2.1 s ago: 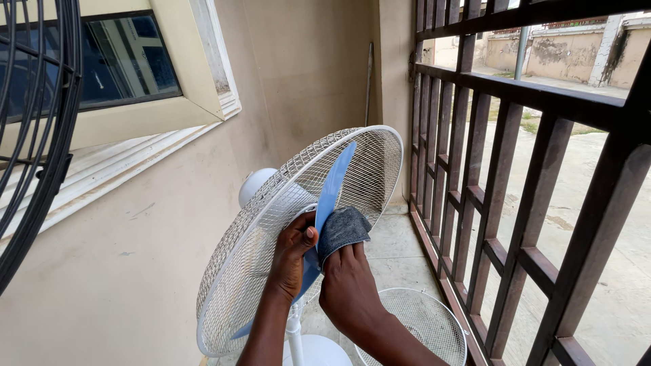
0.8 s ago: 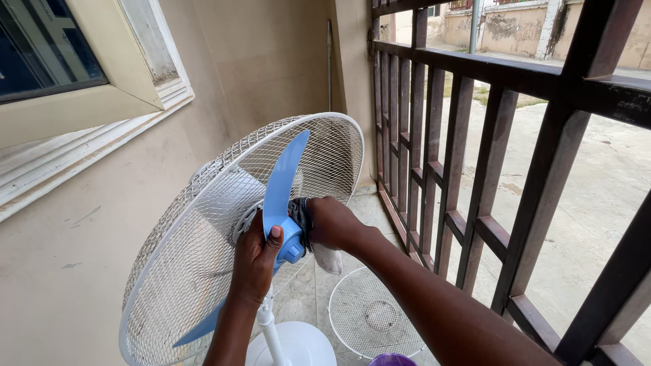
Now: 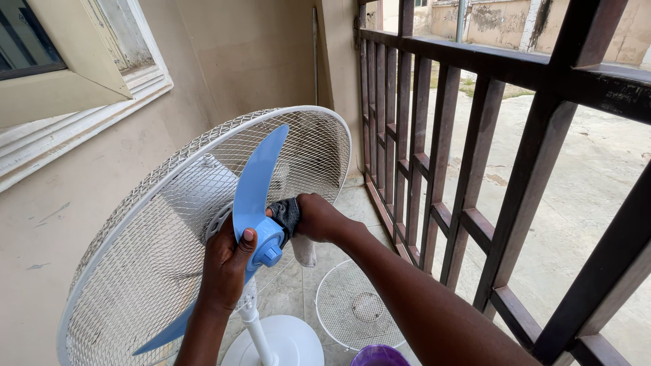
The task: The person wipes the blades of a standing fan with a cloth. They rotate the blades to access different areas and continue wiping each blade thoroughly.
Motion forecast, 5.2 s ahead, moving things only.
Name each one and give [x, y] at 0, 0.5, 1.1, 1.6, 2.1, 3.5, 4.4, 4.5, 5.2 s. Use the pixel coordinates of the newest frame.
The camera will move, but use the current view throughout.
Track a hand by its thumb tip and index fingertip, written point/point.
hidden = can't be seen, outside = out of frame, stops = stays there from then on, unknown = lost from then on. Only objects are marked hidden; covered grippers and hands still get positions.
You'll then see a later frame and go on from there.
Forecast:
dark grey cloth: [289, 220] [290, 219] [316, 235] [322, 269] [326, 278] [321, 283] [291, 280] [288, 291] [285, 335]
blue three-blade fan propeller: [262, 242] [262, 242] [260, 249] [254, 250] [264, 238] [263, 230] [267, 232] stops
left hand: [251, 226]/[262, 205] [249, 227]/[263, 209] [244, 225]/[270, 219] [240, 223]/[268, 222] [253, 213]/[273, 211] [243, 241]/[249, 230] [236, 245]/[247, 237] [235, 242]/[250, 234] [250, 237]/[248, 227]
right hand: [289, 232]/[290, 222] [289, 231]/[288, 220] [316, 248]/[310, 235] [321, 255]/[318, 253] [325, 261]/[316, 258] [313, 281]/[311, 269] [287, 268]/[282, 264] [288, 277]/[283, 273] [285, 313]/[278, 317]

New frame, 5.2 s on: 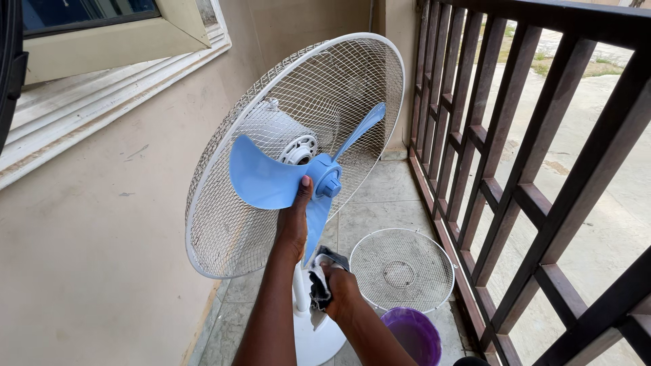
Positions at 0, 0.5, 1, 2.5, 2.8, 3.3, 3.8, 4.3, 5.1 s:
dark grey cloth: [322, 279] [323, 220] [320, 236] [329, 236] [320, 266] [312, 290] [337, 249] [360, 241] [370, 233]
left hand: [306, 179]/[300, 176] [303, 179]/[304, 182] [304, 189]/[303, 188] [299, 196]/[311, 197] [299, 192]/[312, 194] [292, 207]/[308, 206] [297, 210]/[325, 214] [328, 210]/[333, 202] [321, 195]/[319, 202]
right hand: [324, 260]/[318, 263] [303, 235]/[299, 223] [309, 250]/[306, 248] [325, 221]/[330, 213] [326, 241]/[321, 241] [322, 267]/[314, 265] [355, 233]/[339, 227] [398, 220]/[371, 215] [407, 223]/[381, 213]

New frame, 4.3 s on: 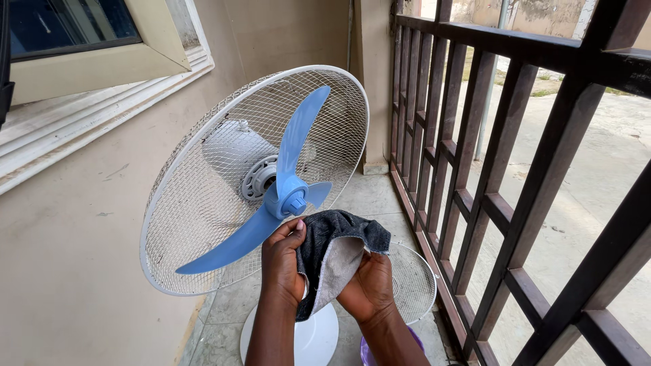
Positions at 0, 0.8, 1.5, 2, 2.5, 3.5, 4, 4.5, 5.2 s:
dark grey cloth: [334, 252] [343, 244] [310, 185] [316, 181] [306, 205] [308, 190] [334, 217] [312, 189] [310, 164]
left hand: [303, 222]/[308, 215] [294, 209]/[293, 215] [285, 159]/[301, 161] [286, 161]/[307, 167] [285, 165]/[307, 166] [277, 169]/[306, 164] [277, 169]/[300, 162] [279, 173]/[303, 164] [287, 170]/[304, 175]
right hand: [369, 230]/[343, 226] [378, 233]/[354, 224] [300, 204]/[296, 201] [309, 200]/[306, 205] [311, 239]/[296, 230] [311, 224]/[303, 219] [336, 225]/[330, 195] [316, 213]/[313, 203] [302, 191]/[302, 178]

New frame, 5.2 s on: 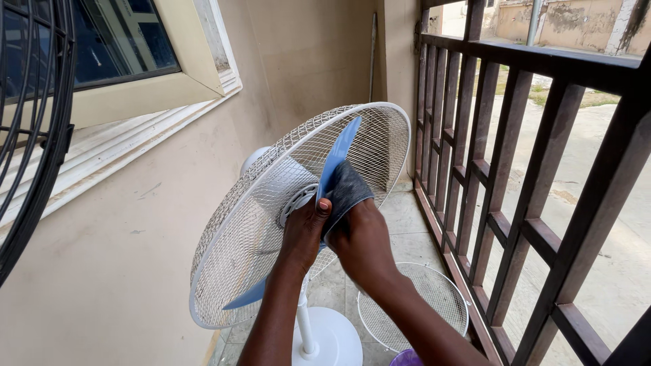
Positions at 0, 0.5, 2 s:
dark grey cloth: [346, 193] [342, 230] [357, 219]
right hand: [337, 221]/[337, 207] [346, 268]/[339, 259] [351, 226]/[349, 212]

